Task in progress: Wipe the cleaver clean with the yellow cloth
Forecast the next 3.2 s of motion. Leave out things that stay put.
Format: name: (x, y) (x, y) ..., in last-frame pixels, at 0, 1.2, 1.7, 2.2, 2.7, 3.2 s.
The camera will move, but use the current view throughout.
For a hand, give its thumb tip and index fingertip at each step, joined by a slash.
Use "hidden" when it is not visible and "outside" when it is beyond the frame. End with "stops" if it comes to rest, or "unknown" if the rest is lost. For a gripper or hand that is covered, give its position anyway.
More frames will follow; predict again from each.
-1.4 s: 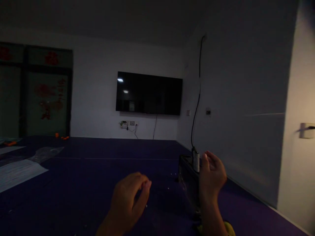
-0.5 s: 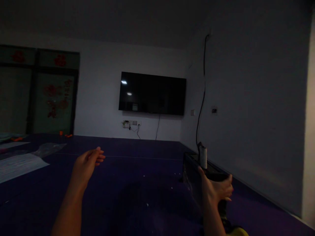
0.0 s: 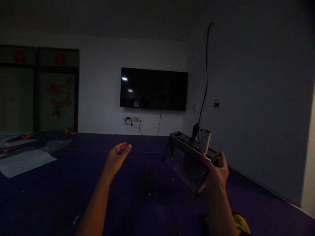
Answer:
black knife holder: (190, 163) (113, 162) (105, 165) (106, 165) (103, 166) (103, 166)
steel cleaver: (204, 143) (128, 135) (117, 138) stops
yellow cloth: (238, 224) (238, 224) (219, 214) (197, 203) (145, 198) (151, 198)
left hand: (127, 144)/(126, 145) (104, 149)/(93, 148) (98, 154)/(82, 156) (106, 153)/(82, 155) (142, 157)/(139, 143) (147, 168)/(147, 167)
right hand: (203, 154)/(223, 153) (194, 165)/(199, 159) unknown

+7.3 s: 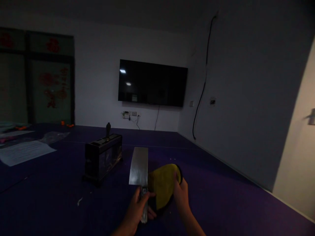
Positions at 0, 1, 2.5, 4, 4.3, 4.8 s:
steel cleaver: (140, 174) (143, 173) (146, 172) (147, 172) (148, 172) (151, 176)
yellow cloth: (164, 186) (155, 183) (154, 186) (153, 187) (153, 185) (161, 181)
left hand: (149, 191)/(147, 189) (155, 196)/(152, 197) (158, 201)/(156, 194) (156, 200)/(153, 202) (157, 200)/(154, 203) (156, 201)/(153, 198)
right hand: (171, 174)/(169, 177) (159, 200)/(147, 180) (159, 204)/(145, 187) (157, 202)/(144, 188) (158, 201)/(145, 187) (164, 191)/(155, 173)

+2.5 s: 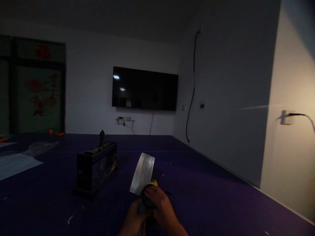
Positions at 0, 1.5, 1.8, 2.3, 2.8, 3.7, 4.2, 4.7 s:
steel cleaver: (142, 179) (143, 179) (144, 179) (147, 183) (150, 186) (153, 188) (151, 186) (149, 181)
yellow cloth: (150, 193) (149, 194) (150, 192) (158, 187) (162, 190) (167, 193) (163, 189) (154, 192)
left hand: (154, 209)/(153, 201) (153, 208)/(150, 210) (153, 208)/(151, 211) (153, 209)/(150, 206) (154, 214)/(150, 211) (156, 219)/(151, 214) (155, 216)/(150, 212) (158, 214)/(154, 219)
right hand: (156, 212)/(142, 195) (154, 210)/(140, 197) (155, 208)/(141, 195) (161, 197)/(151, 180) (166, 190)/(158, 173) (173, 188)/(166, 170) (168, 195)/(158, 177) (158, 204)/(145, 196)

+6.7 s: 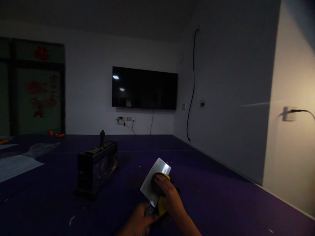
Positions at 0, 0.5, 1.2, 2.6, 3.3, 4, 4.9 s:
steel cleaver: (153, 186) (152, 183) (156, 188) (158, 189) (155, 180) (159, 189) (158, 184)
yellow cloth: (163, 192) (160, 192) (170, 184) (174, 182) (159, 189) (172, 183) (164, 185)
left hand: (158, 216)/(156, 210) (157, 215)/(154, 209) (155, 223)/(155, 209) (156, 224)/(155, 213) (160, 215)/(160, 213) (156, 226)/(156, 211) (155, 222)/(162, 217)
right hand: (168, 200)/(153, 180) (166, 204)/(150, 186) (173, 193)/(162, 172) (175, 187)/(169, 169) (160, 207)/(145, 191) (172, 191)/(163, 173) (163, 201)/(150, 183)

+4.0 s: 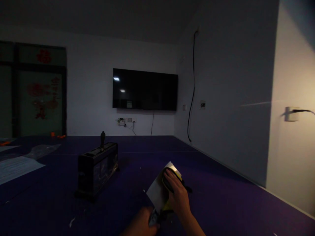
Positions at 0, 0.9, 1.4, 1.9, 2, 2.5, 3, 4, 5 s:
steel cleaver: (160, 191) (158, 186) (160, 192) (159, 190) (159, 189) (159, 189) (162, 195) (163, 196) (157, 182)
yellow cloth: (173, 185) (165, 187) (172, 185) (171, 184) (170, 186) (168, 186) (180, 180) (182, 181) (165, 188)
left hand: (157, 229)/(157, 214) (156, 225)/(163, 220) (156, 231)/(156, 213) (157, 230)/(157, 214) (156, 229)/(158, 217) (156, 229)/(159, 215) (158, 232)/(158, 219) (159, 232)/(160, 220) (156, 224)/(159, 214)
right hand: (173, 193)/(163, 175) (163, 204)/(151, 185) (172, 195)/(161, 176) (169, 195)/(159, 177) (167, 199)/(156, 181) (167, 199)/(155, 181) (177, 188)/(171, 170) (178, 187)/(172, 169) (162, 206)/(148, 188)

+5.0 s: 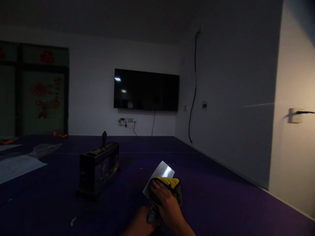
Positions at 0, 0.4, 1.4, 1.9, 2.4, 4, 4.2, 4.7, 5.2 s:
steel cleaver: (158, 182) (160, 189) (161, 181) (162, 181) (163, 182) (162, 183) (161, 181) (159, 182) (163, 182)
yellow cloth: (166, 189) (167, 186) (162, 196) (162, 197) (164, 192) (166, 193) (162, 196) (160, 201) (163, 193)
left hand: (157, 224)/(160, 215) (158, 228)/(162, 216) (158, 226)/(162, 208) (160, 226)/(163, 210) (163, 228)/(163, 217) (159, 230)/(162, 215) (158, 224)/(161, 212) (156, 219)/(158, 205) (159, 226)/(162, 213)
right hand: (163, 207)/(149, 188) (167, 201)/(153, 183) (157, 210)/(143, 195) (160, 214)/(143, 194) (161, 205)/(148, 188) (160, 202)/(150, 186) (158, 209)/(144, 193) (155, 217)/(139, 203) (162, 208)/(148, 189)

